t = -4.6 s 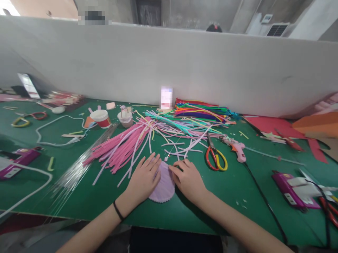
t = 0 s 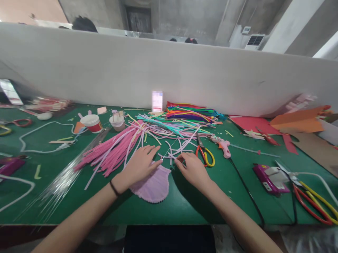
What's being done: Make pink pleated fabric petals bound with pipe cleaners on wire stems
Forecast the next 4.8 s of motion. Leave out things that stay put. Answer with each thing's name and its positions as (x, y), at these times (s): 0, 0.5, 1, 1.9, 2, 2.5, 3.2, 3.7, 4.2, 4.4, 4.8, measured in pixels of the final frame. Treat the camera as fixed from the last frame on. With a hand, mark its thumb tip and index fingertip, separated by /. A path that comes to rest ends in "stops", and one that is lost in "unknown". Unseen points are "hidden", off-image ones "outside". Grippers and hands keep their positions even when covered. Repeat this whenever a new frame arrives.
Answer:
lilac pleated petal on wire stem: (151, 183) (141, 200) (158, 184) (162, 180) (164, 169) (175, 155) (177, 157) stops
left hand: (162, 162)/(161, 148) (158, 174)/(153, 169) (163, 161)/(158, 164) (165, 156)/(161, 160) (162, 149)/(158, 152) (164, 148)/(162, 150) (168, 153)/(163, 154) (166, 151)/(164, 151) (167, 154)/(165, 155) (167, 154)/(164, 156) (166, 151)/(163, 154)
right hand: (176, 161)/(177, 163) (164, 169)/(164, 167) (165, 166)/(163, 158) (168, 164)/(164, 161) (170, 161)/(169, 156) (186, 146)/(185, 142) (185, 147)/(183, 144) (185, 146)/(183, 144) (184, 147)/(182, 145) stops

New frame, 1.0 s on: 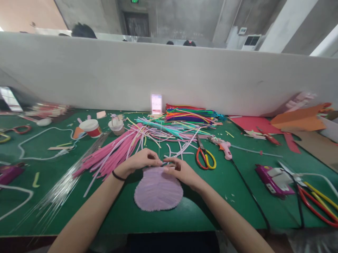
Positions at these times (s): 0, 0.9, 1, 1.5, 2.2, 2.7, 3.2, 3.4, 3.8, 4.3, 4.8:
lilac pleated petal on wire stem: (158, 189) (162, 184) (164, 173) (176, 158) (177, 160) (177, 160) (177, 161) (177, 161) (176, 161) (177, 158) (175, 160)
left hand: (163, 164)/(158, 168) (165, 160)/(161, 163) (162, 152)/(158, 156) (164, 151)/(162, 153) (168, 156)/(163, 158) (166, 154)/(164, 155) (167, 157)/(165, 158) (167, 157)/(165, 159) (166, 154)/(163, 157) (161, 147)/(162, 146) (160, 147)/(159, 150)
right hand: (165, 170)/(163, 162) (168, 167)/(165, 164) (171, 165)/(169, 159) (186, 149)/(185, 145) (185, 149)/(183, 146) (185, 149)/(183, 147) (184, 149)/(182, 147) (184, 150)/(182, 147) (183, 152)/(181, 149) (185, 152)/(186, 146) (183, 152)/(183, 148)

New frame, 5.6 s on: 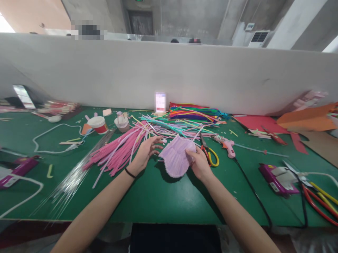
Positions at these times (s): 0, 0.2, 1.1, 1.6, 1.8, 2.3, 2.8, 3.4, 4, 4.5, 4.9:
lilac pleated petal on wire stem: (177, 156) (177, 152) (181, 144) (180, 147) (177, 143) (171, 148) (173, 148) (166, 160) (166, 159) (162, 157) (162, 158)
left hand: (158, 138)/(163, 139) (157, 138)/(161, 139) (161, 144)/(161, 140) (172, 157)/(171, 157) (172, 154)/(171, 153) (169, 147)/(171, 144) (170, 149)/(171, 144) (165, 147)/(163, 149) (166, 147)/(163, 149) (162, 145)/(162, 147) (161, 144)/(161, 149)
right hand: (186, 150)/(188, 146) (187, 150)/(189, 145) (197, 152)/(196, 136) (191, 146)/(191, 139) (183, 151)/(183, 145) (169, 167)/(168, 167) (170, 164)/(168, 163) (167, 177)/(167, 175) (167, 172)/(167, 173) (173, 166)/(171, 158) (180, 153)/(179, 151)

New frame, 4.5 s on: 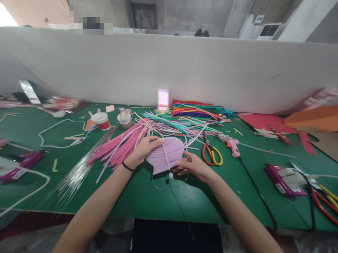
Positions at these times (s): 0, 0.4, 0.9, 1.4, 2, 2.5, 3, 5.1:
lilac pleated petal on wire stem: (165, 155) (165, 156) (160, 158) (159, 150) (160, 151) (160, 151) (160, 151) (129, 138)
short lilac pipe cleaner piece: hidden hidden (184, 147) (179, 147) (171, 158) (162, 165) (180, 149) (184, 149)
left hand: (165, 142)/(164, 144) (164, 141)/(163, 146) (160, 141)/(153, 149) (152, 133)/(148, 141) (153, 133)/(152, 141) (153, 134)/(150, 142) (153, 134)/(150, 142) (128, 124)/(135, 133)
right hand: (176, 164)/(173, 155) (183, 150)/(182, 148) (192, 150)/(188, 145) (182, 149)/(177, 148) (168, 159)/(171, 160) (173, 161)/(171, 161) (178, 153)/(177, 152) (188, 146)/(191, 146)

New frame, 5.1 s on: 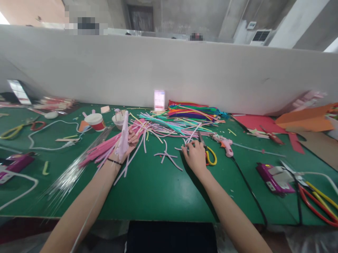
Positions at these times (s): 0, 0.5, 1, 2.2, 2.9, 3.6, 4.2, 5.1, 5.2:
lilac pleated petal on wire stem: (124, 139) (128, 140) (151, 152) (159, 155) (159, 156) (159, 157) (155, 156) (152, 161) (152, 161)
long lilac pipe cleaner: (192, 135) (192, 135) (192, 135) (192, 135) (192, 135) (192, 135) (190, 134) (197, 196) (205, 195)
short lilac pipe cleaner piece: hidden (185, 145) (179, 142) (158, 171) (158, 172) (182, 151) hidden hidden hidden
left hand: (122, 125)/(130, 134) (131, 128)/(132, 135) (149, 137)/(145, 143) (151, 137)/(151, 142) (151, 137)/(151, 142) (152, 137)/(151, 143) (150, 140)/(149, 141) (149, 140)/(150, 139) (147, 138)/(148, 136)
right hand: (183, 147)/(186, 146) (188, 148)/(189, 150) (183, 148)/(180, 144) (168, 170)/(167, 162) (170, 168)/(168, 163) (185, 148)/(183, 146) (188, 146)/(188, 148) (179, 156)/(177, 156) (179, 155)/(176, 154)

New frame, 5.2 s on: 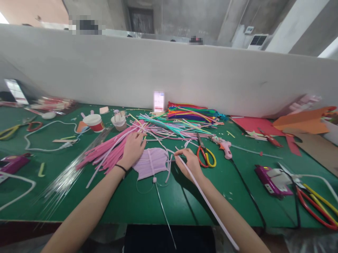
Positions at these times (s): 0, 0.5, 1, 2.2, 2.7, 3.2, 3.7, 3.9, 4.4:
lilac pleated petal on wire stem: (151, 162) (149, 167) (149, 165) (136, 152) (136, 152) (145, 157) (155, 162) stops
long lilac pipe cleaner: (205, 198) (180, 200) (186, 202) (179, 208) (187, 201) (206, 176) (209, 188) (203, 183) (207, 182)
small bunch of lilac pipe cleaner offcuts: (170, 163) (170, 163) (168, 166) (161, 157) (185, 149) stops
left hand: (146, 140)/(147, 137) (156, 148)/(149, 154) (154, 143)/(147, 150) (129, 127)/(134, 141) (139, 131)/(146, 141) unknown
right hand: (178, 157)/(175, 156) (174, 165)/(171, 161) (170, 163)/(169, 161) (164, 172)/(158, 171) (164, 162)/(162, 160) (164, 161)/(164, 165) (171, 155)/(173, 159) (166, 162)/(168, 163) (162, 171)/(164, 169)

